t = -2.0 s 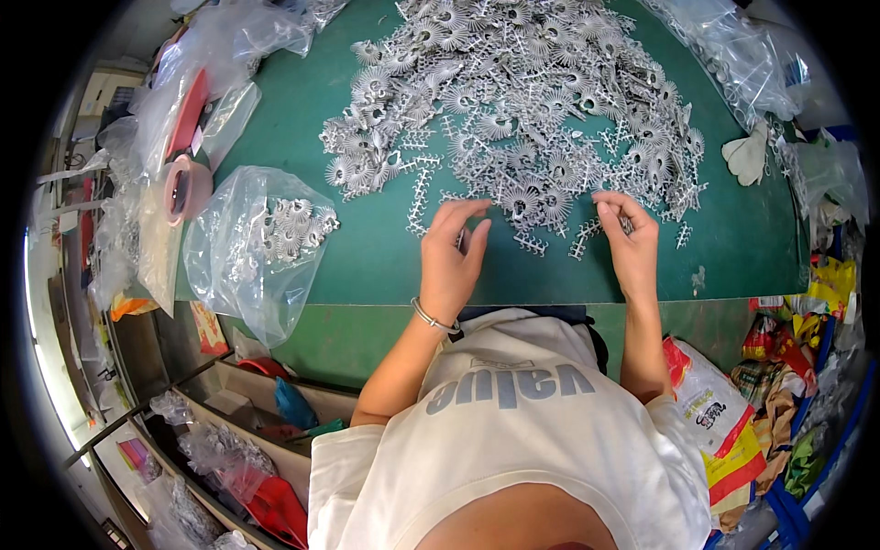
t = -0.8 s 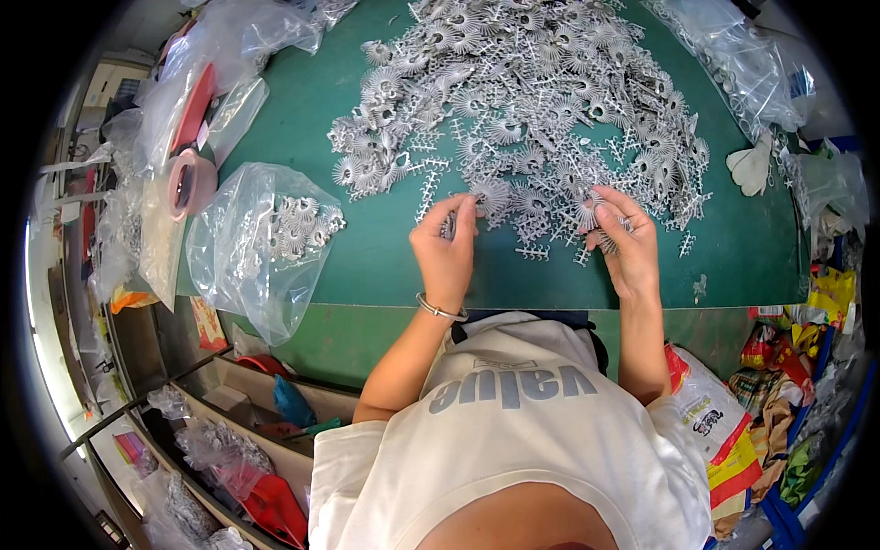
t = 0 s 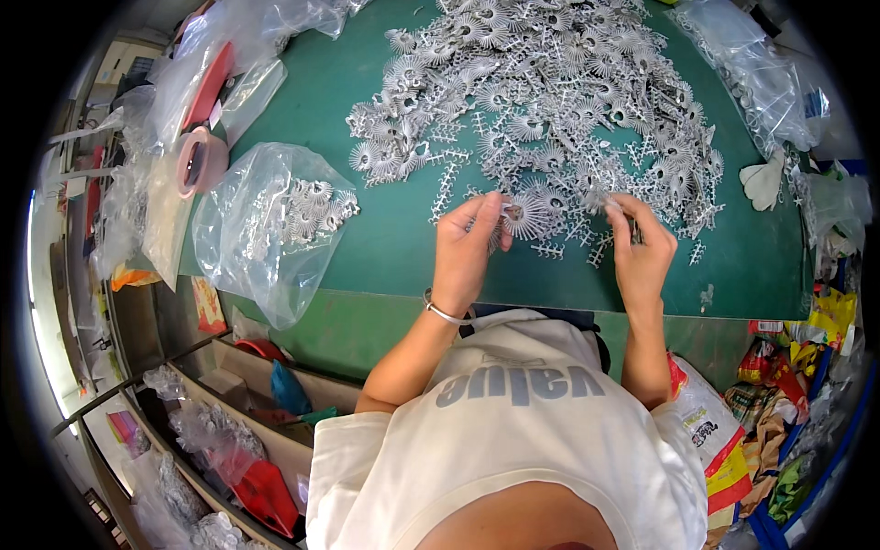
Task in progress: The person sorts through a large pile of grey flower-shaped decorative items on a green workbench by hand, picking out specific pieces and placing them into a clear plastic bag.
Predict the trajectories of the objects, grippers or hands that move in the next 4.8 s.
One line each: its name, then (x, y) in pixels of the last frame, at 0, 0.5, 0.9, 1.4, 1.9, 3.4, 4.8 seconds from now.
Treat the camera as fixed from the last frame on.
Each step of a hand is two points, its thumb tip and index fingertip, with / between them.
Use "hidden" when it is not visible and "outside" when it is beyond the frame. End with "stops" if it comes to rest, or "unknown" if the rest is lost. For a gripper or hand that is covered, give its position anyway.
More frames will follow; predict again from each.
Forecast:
bunch of grey flower-shaped pieces: (524, 216) (525, 232) (523, 238) (528, 251) (531, 254) (534, 274) (535, 264)
grey flower-shaped piece: (600, 203) (582, 221) (576, 227) (575, 232) (580, 233) (572, 261) (577, 239)
left hand: (494, 197)/(513, 206) (522, 210)/(533, 205) (546, 233)/(547, 231) (546, 244)/(543, 245) (552, 244)/(551, 247) (551, 262)/(550, 268) (549, 251)/(555, 247)
right hand: (611, 207)/(612, 196) (596, 214)/(594, 208) (590, 222)/(592, 216) (590, 229)/(593, 224) (591, 227)/(590, 221) (577, 254)/(574, 240) (581, 232)/(583, 217)

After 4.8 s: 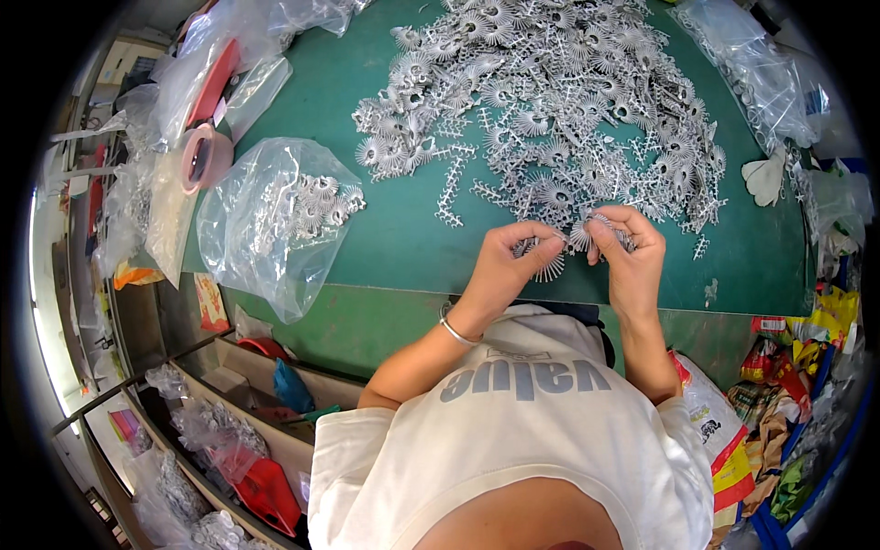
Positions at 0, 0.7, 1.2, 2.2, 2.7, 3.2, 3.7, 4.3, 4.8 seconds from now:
bunch of grey flower-shaped pieces: (542, 257) (536, 264) (549, 246) (564, 247) (556, 244) (555, 259) (549, 256) (566, 268) (514, 211)
grey flower-shaped piece: (583, 232) (579, 242) (589, 233) (609, 242) (600, 258) (604, 243) (600, 245) (603, 234) (611, 224)
left hand: (555, 244)/(561, 241) (551, 252)/(555, 244) (559, 231)/(560, 229) (577, 228)/(586, 227) (567, 243)/(584, 217) (570, 244)/(570, 234) (563, 238)/(561, 234) (584, 243)/(578, 247) (529, 190)/(531, 196)
right hand: (586, 225)/(588, 211) (586, 233)/(591, 233) (600, 229)/(606, 234) (621, 231)/(609, 255) (603, 234)/(598, 272) (598, 250)/(590, 265) (597, 253)/(609, 263) (600, 238)/(608, 248) (611, 226)/(601, 250)

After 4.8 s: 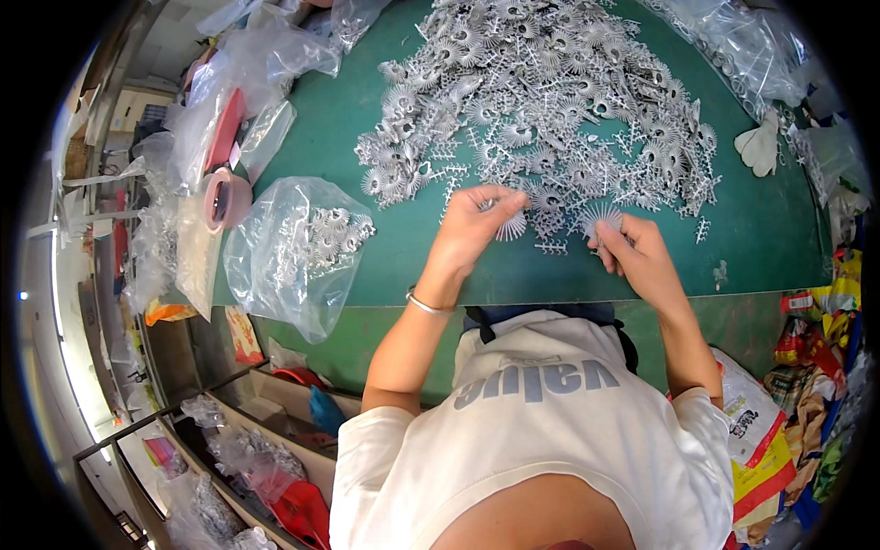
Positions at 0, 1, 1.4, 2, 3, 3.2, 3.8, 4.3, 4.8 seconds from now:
bunch of grey flower-shaped pieces: (507, 221) (535, 252) (524, 281) (519, 277) (520, 256) (525, 260) (517, 251) (522, 262) (515, 289)
grey flower-shaped piece: (601, 220) (571, 239) (549, 270) hidden hidden hidden hidden hidden hidden
grey flower-shaped piece: hidden hidden hidden hidden hidden hidden (546, 233) (549, 250) (548, 251)
left hand: (518, 199)/(522, 204) (532, 248)/(533, 219) (527, 235)/(557, 250) (523, 239)/(543, 233) (516, 228)/(538, 207) (530, 247)/(548, 217) (535, 241)/(540, 238) (548, 255)/(550, 267) (530, 246)/(547, 263)
right hand: (600, 221)/(596, 247) (572, 248)/(570, 245) (557, 270)/(556, 260) (570, 205)/(568, 200) (549, 245)/(546, 234) (552, 232)/(547, 215) (561, 244)/(560, 219) (565, 239)/(561, 232) (563, 241)/(558, 227)

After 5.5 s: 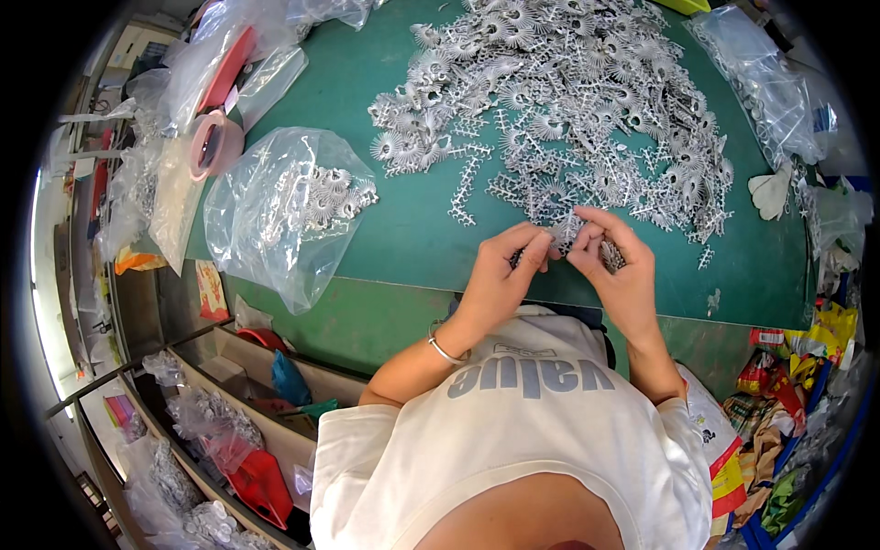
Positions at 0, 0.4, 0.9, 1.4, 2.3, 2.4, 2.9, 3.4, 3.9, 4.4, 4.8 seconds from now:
bunch of grey flower-shaped pieces: (525, 257) (525, 276) (532, 276) (527, 271) (510, 257) (490, 247) (457, 225) (443, 216) (463, 210) (497, 233) (492, 222)
grey flower-shaped piece: (565, 231) (559, 258) (566, 253) (556, 240) hidden hidden hidden hidden hidden hidden hidden
grey flower-shaped piece: hidden hidden hidden hidden hidden hidden (516, 125) (525, 136) (497, 175) hidden hidden
left hand: (551, 249)/(551, 251) (545, 248)/(548, 272) (551, 242)/(560, 261) (536, 238)/(554, 253) (521, 227)/(536, 210) (504, 223)/(515, 205) (469, 201)/(472, 179) (435, 179)/(449, 171) (482, 187)/(489, 188) (503, 209)/(525, 200) (496, 192)/(515, 181)
right hand: (578, 246)/(577, 219) (583, 255)/(572, 245) (586, 246)/(583, 242) (614, 194)/(617, 178) (625, 218)/(598, 233) (609, 209)/(591, 226) (517, 143)/(519, 133) (523, 122)/(532, 124) (513, 161)/(517, 170) (542, 174)/(533, 165) (572, 123)/(578, 126)

